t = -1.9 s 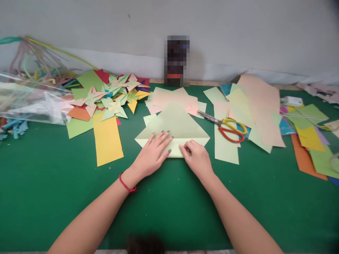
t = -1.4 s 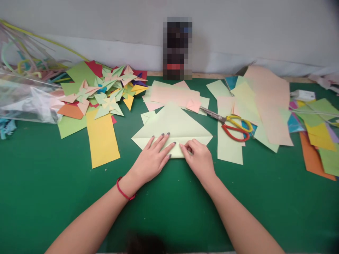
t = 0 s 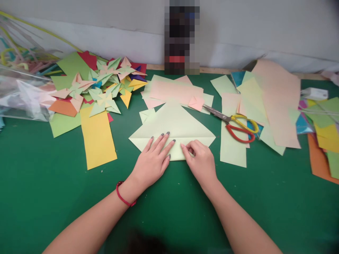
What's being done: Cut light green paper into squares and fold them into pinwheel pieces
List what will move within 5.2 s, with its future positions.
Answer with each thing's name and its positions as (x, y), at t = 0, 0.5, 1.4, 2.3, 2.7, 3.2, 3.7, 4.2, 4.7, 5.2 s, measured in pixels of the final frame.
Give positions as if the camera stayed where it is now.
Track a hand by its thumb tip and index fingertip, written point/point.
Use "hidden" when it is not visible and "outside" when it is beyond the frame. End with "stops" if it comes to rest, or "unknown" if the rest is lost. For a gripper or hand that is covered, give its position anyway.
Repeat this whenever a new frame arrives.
light green square paper sheet: (173, 135) (173, 135) (173, 135) (173, 134) (173, 135) (173, 134) (174, 134) (176, 135) (183, 122) (170, 122)
right hand: (184, 146)/(188, 154) (183, 146)/(188, 154) (179, 153)/(180, 152) (190, 157)/(188, 161) (191, 157)/(189, 161) (189, 157)/(189, 161) (190, 156)/(192, 163) (204, 139)/(211, 128) (214, 137)/(213, 141) (204, 142)/(198, 145)

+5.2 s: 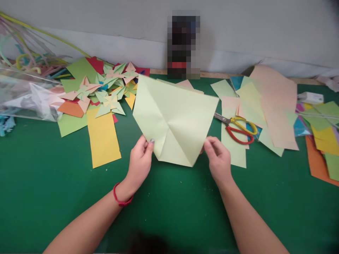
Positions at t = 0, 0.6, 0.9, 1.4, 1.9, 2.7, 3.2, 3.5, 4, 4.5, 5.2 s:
light green square paper sheet: (174, 123) (186, 163) (180, 166) (175, 180) (175, 187) (180, 189) (178, 182) (179, 183) (178, 189) (178, 187) (179, 186)
left hand: (156, 141)/(157, 134) (159, 148)/(157, 153) (159, 146)/(161, 149) (161, 153)/(162, 154) (163, 158)/(169, 157) (165, 158)/(170, 157) (167, 158)/(172, 152) (167, 158)/(175, 153) (170, 162)/(176, 160) (167, 159)/(171, 159) (166, 159)/(170, 156)
right hand: (206, 142)/(200, 145) (221, 136)/(210, 140) (206, 143)/(205, 143) (197, 149)/(197, 140) (187, 160)/(185, 158) (188, 157)/(183, 155) (193, 155)/(185, 153) (192, 155)/(185, 153) (190, 160)/(182, 158) (191, 159)/(182, 157) (192, 158)/(185, 156)

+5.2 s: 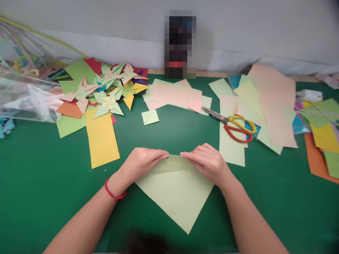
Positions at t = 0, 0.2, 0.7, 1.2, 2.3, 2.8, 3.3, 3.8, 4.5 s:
light green square paper sheet: (176, 185) (176, 184) (177, 182) (175, 176) (176, 174) (177, 166) (173, 151) (173, 149) (175, 145)
left hand: (164, 158)/(168, 156) (163, 157)/(167, 157) (164, 157)/(165, 156) (161, 152)/(162, 153) (159, 148)/(163, 149) (155, 144)/(160, 143) (153, 131)/(155, 125) (171, 142)/(180, 130) (175, 140)/(179, 127)
right hand: (189, 157)/(182, 155) (188, 158)/(182, 154) (189, 155)/(185, 154) (193, 149)/(191, 151) (195, 146)/(195, 147) (201, 142)/(200, 140) (197, 145)/(189, 137) (194, 145)/(184, 139) (212, 150)/(195, 140)

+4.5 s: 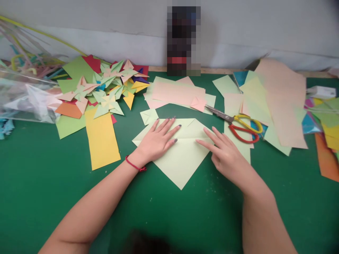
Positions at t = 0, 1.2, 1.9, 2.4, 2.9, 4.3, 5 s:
right hand: (216, 151)/(198, 141) (191, 157)/(190, 159) (189, 152)/(189, 153) (187, 149)/(190, 156) stops

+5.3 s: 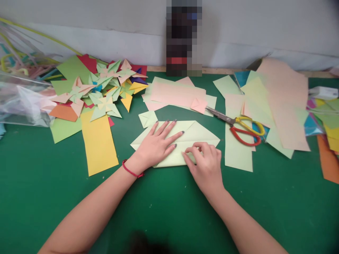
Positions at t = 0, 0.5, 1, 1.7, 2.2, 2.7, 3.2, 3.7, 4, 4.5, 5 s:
right hand: (186, 153)/(187, 152) (180, 157)/(179, 159) (172, 163)/(173, 167) (162, 166)/(170, 165) (174, 160)/(176, 166) (197, 162)/(199, 171) (199, 163)/(201, 172) (188, 160)/(190, 167) (188, 160)/(190, 166) (182, 167)/(186, 162) (192, 162)/(190, 164)

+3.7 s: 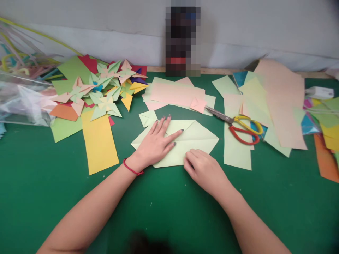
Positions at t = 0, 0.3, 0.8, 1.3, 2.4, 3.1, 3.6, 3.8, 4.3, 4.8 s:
left hand: (174, 142)/(183, 130) (176, 163)/(182, 157) (171, 164)/(176, 160) (169, 161)/(173, 159) (169, 162)/(172, 162) (169, 154)/(171, 154) (167, 149)/(173, 143) (167, 149)/(172, 143) (166, 149)/(169, 141) (169, 158)/(178, 145)
right hand: (188, 158)/(190, 165) (188, 159)/(190, 165) (182, 166)/(186, 161) (192, 160)/(190, 163) (196, 162)/(189, 158) (194, 155)/(190, 153) (193, 146)/(196, 147) stops

